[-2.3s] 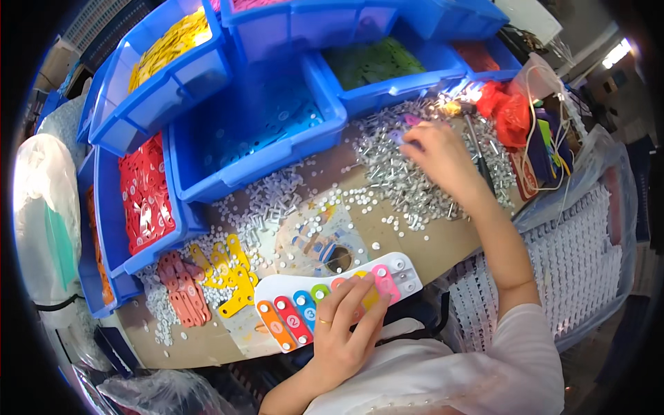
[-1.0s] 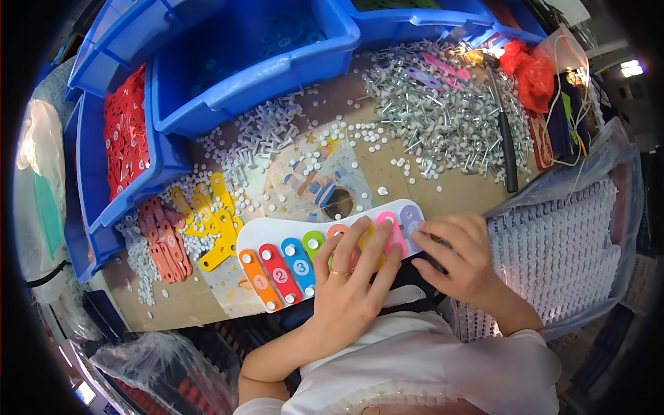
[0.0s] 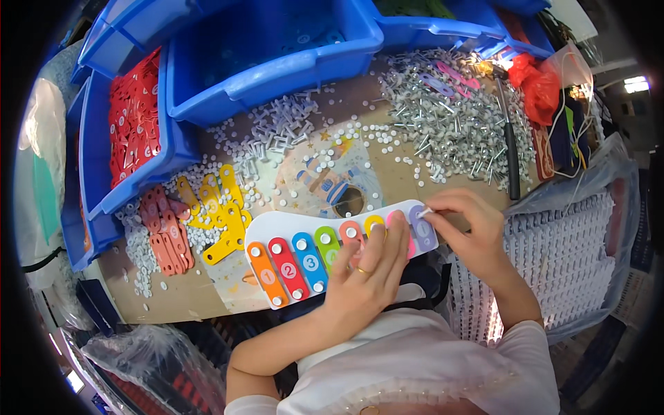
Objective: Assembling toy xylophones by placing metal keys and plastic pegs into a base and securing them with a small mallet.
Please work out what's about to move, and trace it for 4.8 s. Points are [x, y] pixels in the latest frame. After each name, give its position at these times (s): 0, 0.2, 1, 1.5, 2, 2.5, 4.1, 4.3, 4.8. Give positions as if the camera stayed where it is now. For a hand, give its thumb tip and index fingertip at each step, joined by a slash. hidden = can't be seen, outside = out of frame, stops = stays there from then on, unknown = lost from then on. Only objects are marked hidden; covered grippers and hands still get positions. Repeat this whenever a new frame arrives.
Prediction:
white plastic peg: hidden hidden hidden hidden [392, 219] [387, 262] stops
white plastic peg: hidden hidden hidden hidden hidden hidden [360, 176] [433, 239] [434, 242]
white plastic peg: hidden hidden hidden hidden hidden hidden [308, 249] [398, 270] [406, 264]
left hand: [385, 257]/[394, 229] [395, 261]/[401, 233] [277, 165]/[274, 158] [255, 172]/[256, 164] [358, 287]/[363, 275] [361, 284]/[363, 272] [308, 250]/[305, 241] [391, 269]/[393, 261] [386, 266]/[386, 257]
right hand: [429, 218]/[429, 203] [427, 226]/[424, 215] [316, 142]/[311, 131] [310, 138]/[312, 130] [401, 228]/[403, 217] [390, 262]/[397, 261] [385, 176]/[385, 169] [442, 241]/[445, 237] [430, 249]/[433, 244]

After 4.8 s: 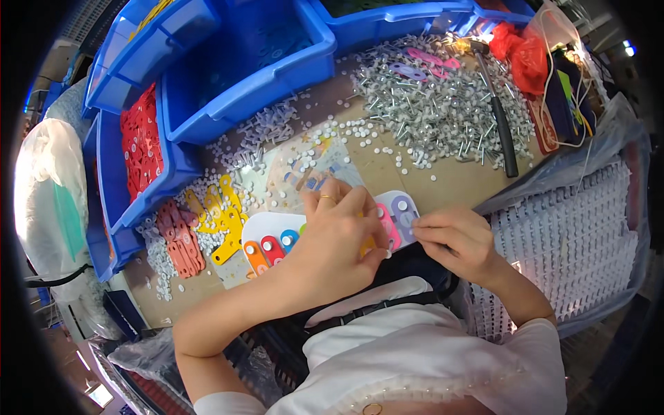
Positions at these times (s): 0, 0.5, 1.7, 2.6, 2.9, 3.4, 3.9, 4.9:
small black-handled mallet: [496, 106] [496, 106] [445, 230] [416, 246] [389, 261] [349, 272] [332, 291] [362, 306]
left hand: [375, 257]/[375, 247] [388, 229]/[397, 190] [261, 236]/[263, 230] [267, 244]/[254, 225] [270, 245]/[255, 225] [273, 244]/[258, 225] [300, 286]/[225, 236] [347, 269]/[318, 210]
right hand: [423, 237]/[421, 231] [420, 242]/[417, 232] [446, 236]/[441, 210] [431, 249]/[412, 214] [408, 255]/[382, 217] [355, 261]/[325, 231] [348, 276]/[314, 242] [380, 306]/[351, 273]

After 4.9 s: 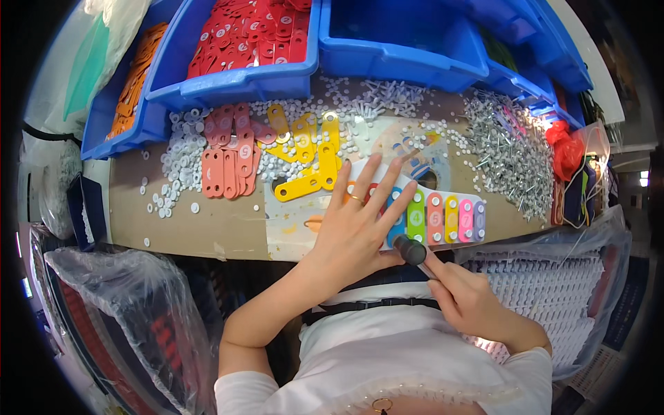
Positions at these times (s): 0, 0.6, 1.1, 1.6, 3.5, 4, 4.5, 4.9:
toy xylophone with white base: [411, 212] [411, 212] [411, 212] [411, 212] [138, 318] [177, 282] [189, 267] [189, 277]
purple metal key: [479, 221] [479, 221] [479, 221] [479, 221] [154, 328] [194, 308] [204, 278] [205, 289]
small black-handled mallet: [438, 282] [471, 291] [495, 279] [495, 283] hidden hidden hidden hidden
right hand: [440, 290]/[435, 250] [464, 287]/[458, 253] [489, 282]/[494, 251] [489, 272]/[489, 241] unknown

